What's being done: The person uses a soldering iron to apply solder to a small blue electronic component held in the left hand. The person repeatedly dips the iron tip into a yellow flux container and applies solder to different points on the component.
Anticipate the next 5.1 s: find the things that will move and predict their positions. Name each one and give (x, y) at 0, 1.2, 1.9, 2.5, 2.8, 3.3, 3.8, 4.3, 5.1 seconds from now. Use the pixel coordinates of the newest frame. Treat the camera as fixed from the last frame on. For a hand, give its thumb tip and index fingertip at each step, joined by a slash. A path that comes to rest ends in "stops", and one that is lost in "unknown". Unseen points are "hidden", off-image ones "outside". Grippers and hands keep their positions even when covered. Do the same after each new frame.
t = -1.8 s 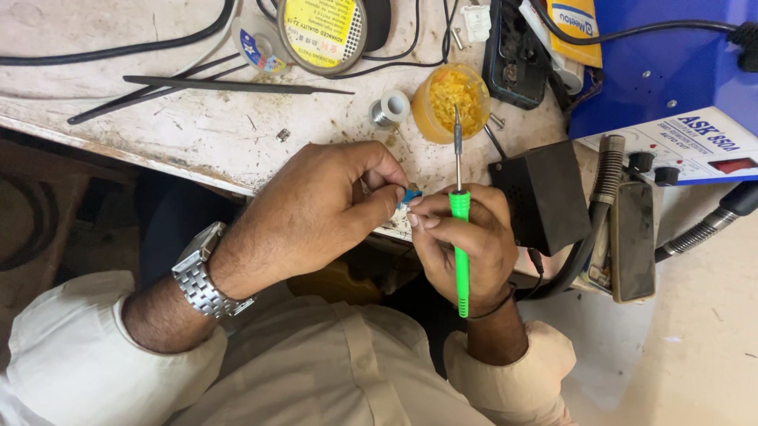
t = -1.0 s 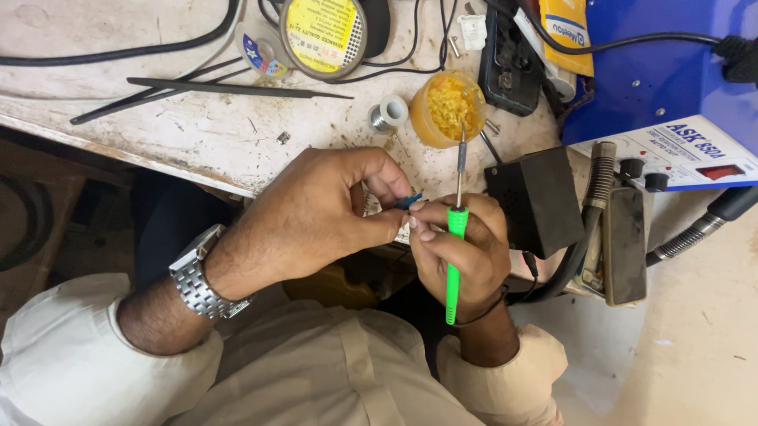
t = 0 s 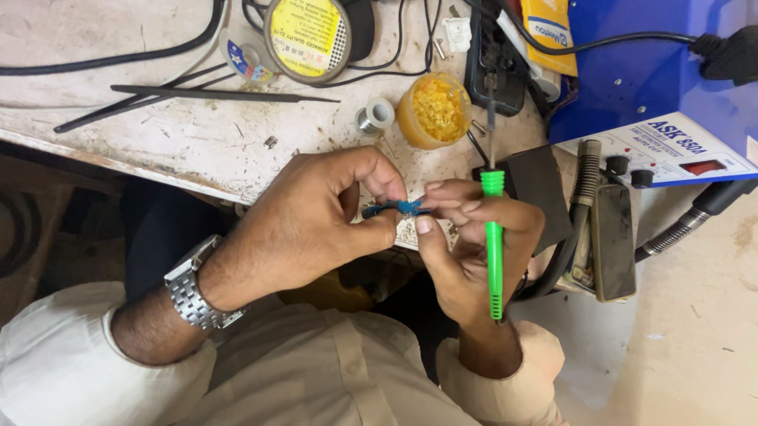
green-handled soldering iron: (493, 195) (493, 199) (490, 251) (464, 244) (444, 220) (459, 220) (473, 195) (449, 182) (455, 191)
small blue circuit board: (398, 208) (396, 213) (373, 189) (361, 176) (389, 192) (398, 192) (395, 197) (384, 185) (377, 181)
left hand: (397, 229)/(390, 203) (403, 233)/(405, 204) (373, 205)/(380, 181) (362, 196)/(369, 172) (371, 204)/(383, 189) (385, 211)/(407, 185) (400, 212)/(408, 188) (397, 215)/(390, 191) (386, 205)/(382, 186)
right hand: (422, 222)/(479, 207) (422, 229)/(478, 219) (483, 264)/(499, 238) (456, 250)/(472, 227) (396, 215)/(418, 223) (410, 210)/(439, 221) (419, 210)/(466, 189) (408, 205)/(443, 175) (446, 210)/(444, 181)

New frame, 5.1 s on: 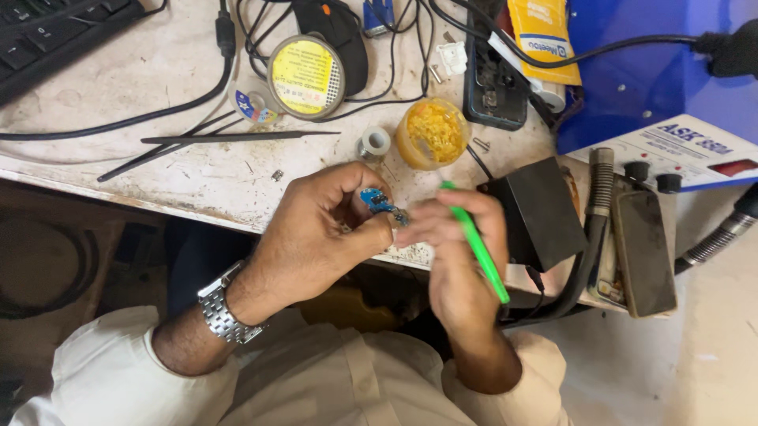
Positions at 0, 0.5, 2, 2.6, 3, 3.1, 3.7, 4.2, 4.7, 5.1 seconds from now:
green-handled soldering iron: (458, 209) (486, 265) (488, 267) (468, 275) (468, 273) (467, 273) (487, 253) (466, 234) stops
small blue circuit board: (380, 204) (375, 202) (373, 200) (379, 206) (382, 208) (383, 209) (374, 210) (352, 200) stops
left hand: (390, 227)/(386, 209) (389, 224)/(377, 204) (388, 222)/(374, 208) (386, 225)/(370, 212) (387, 227)/(374, 215) (388, 227)/(373, 216) (378, 229)/(371, 211) (360, 220)/(348, 207) stops
right hand: (450, 229)/(447, 199) (474, 266)/(484, 249) (475, 263)/(487, 251) (452, 268)/(467, 252) (451, 269)/(464, 251) (452, 269)/(465, 252) (473, 245)/(479, 235) (450, 226)/(458, 217) stops

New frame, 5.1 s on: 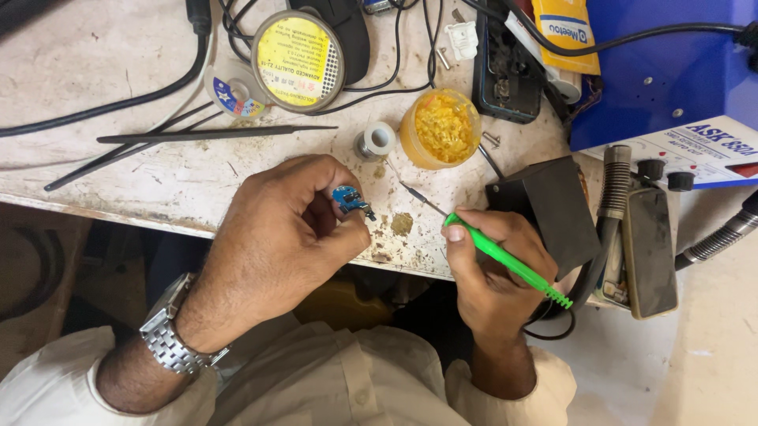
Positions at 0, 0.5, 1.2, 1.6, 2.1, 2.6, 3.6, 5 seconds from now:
green-handled soldering iron: (471, 234) (471, 233) (469, 238) (454, 239) (466, 226) (466, 229) (490, 243) (474, 244)
small blue circuit board: (351, 200) (349, 200) (336, 198) (306, 185) (344, 188) (347, 195) (351, 198) (359, 200)
left hand: (362, 225)/(347, 210) (358, 224)/(346, 206) (344, 220)/(339, 204) (321, 212)/(324, 190) (352, 211)/(344, 190) (356, 219)/(345, 198) (361, 222)/(346, 206) (366, 227)/(355, 208)
right hand: (454, 224)/(462, 215) (453, 225)/(462, 215) (450, 225)/(458, 216) (436, 226)/(451, 217) (449, 215)/(457, 205) (449, 217)/(458, 209) (473, 237)/(478, 225) (465, 244)/(468, 232)

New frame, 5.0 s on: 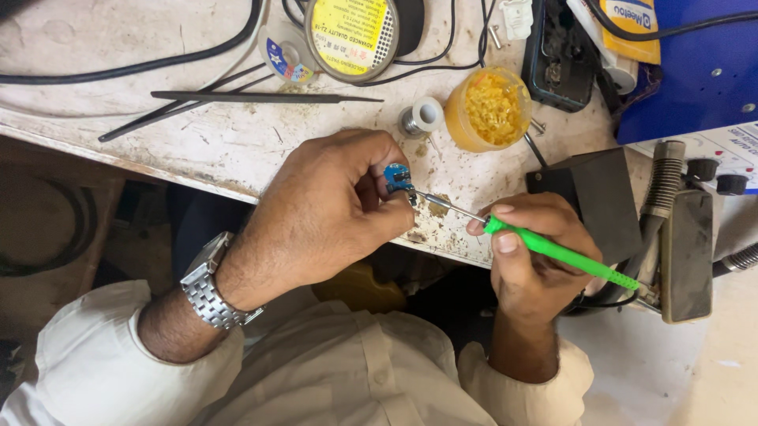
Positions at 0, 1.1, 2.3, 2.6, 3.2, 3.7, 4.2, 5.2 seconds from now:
green-handled soldering iron: (512, 233) (518, 230) (525, 232) (518, 232) (517, 232) (531, 231) (515, 231) (511, 222)
small blue circuit board: (399, 180) (401, 181) (401, 180) (401, 180) (398, 179) (400, 178) (387, 158) (392, 160)
left hand: (404, 207)/(394, 187) (404, 207)/(394, 189) (404, 205)/(396, 188) (404, 205)/(397, 188) (402, 203)/(391, 191) (404, 202)/(393, 189) (399, 186)/(385, 180) (402, 190)/(388, 181)
right hand: (502, 232)/(505, 220) (509, 228)/(510, 216) (515, 229)/(516, 218) (509, 230)/(511, 218) (510, 231)/(511, 217) (525, 229)/(525, 218) (505, 228)/(506, 213) (500, 220)/(505, 205)

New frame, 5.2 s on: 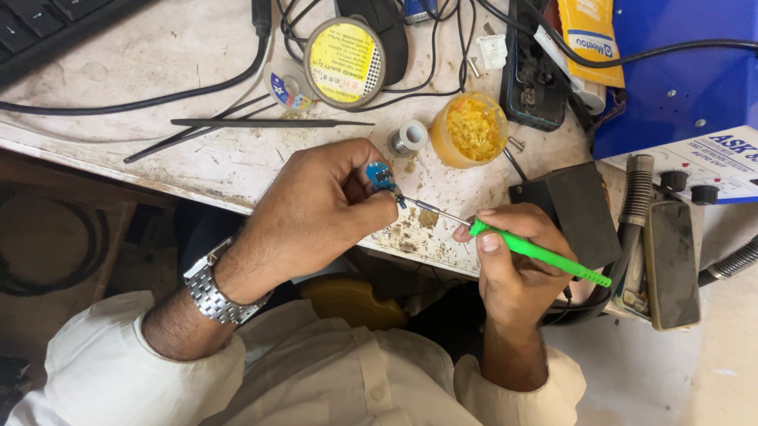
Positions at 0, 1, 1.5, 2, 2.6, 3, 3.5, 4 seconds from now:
green-handled soldering iron: (495, 234) (511, 226) (480, 218) (483, 217) (474, 210) (472, 204) (467, 198) (512, 208)
small blue circuit board: (383, 179) (382, 185) (402, 209) (405, 208) (399, 212) (399, 210) (398, 199) (400, 189)
left hand: (393, 206)/(380, 199) (389, 209)/(382, 195) (405, 225)/(410, 204) (408, 224)/(414, 205) (402, 230)/(412, 207) (399, 228)/(407, 205) (403, 222)/(397, 180) (406, 210)/(391, 159)
right hand: (485, 233)/(489, 218) (481, 229)/(492, 215) (433, 227)/(462, 217) (437, 229)/(469, 218) (431, 229)/(462, 212) (429, 226)/(460, 207) (426, 223)/(458, 195) (511, 232)/(510, 195)

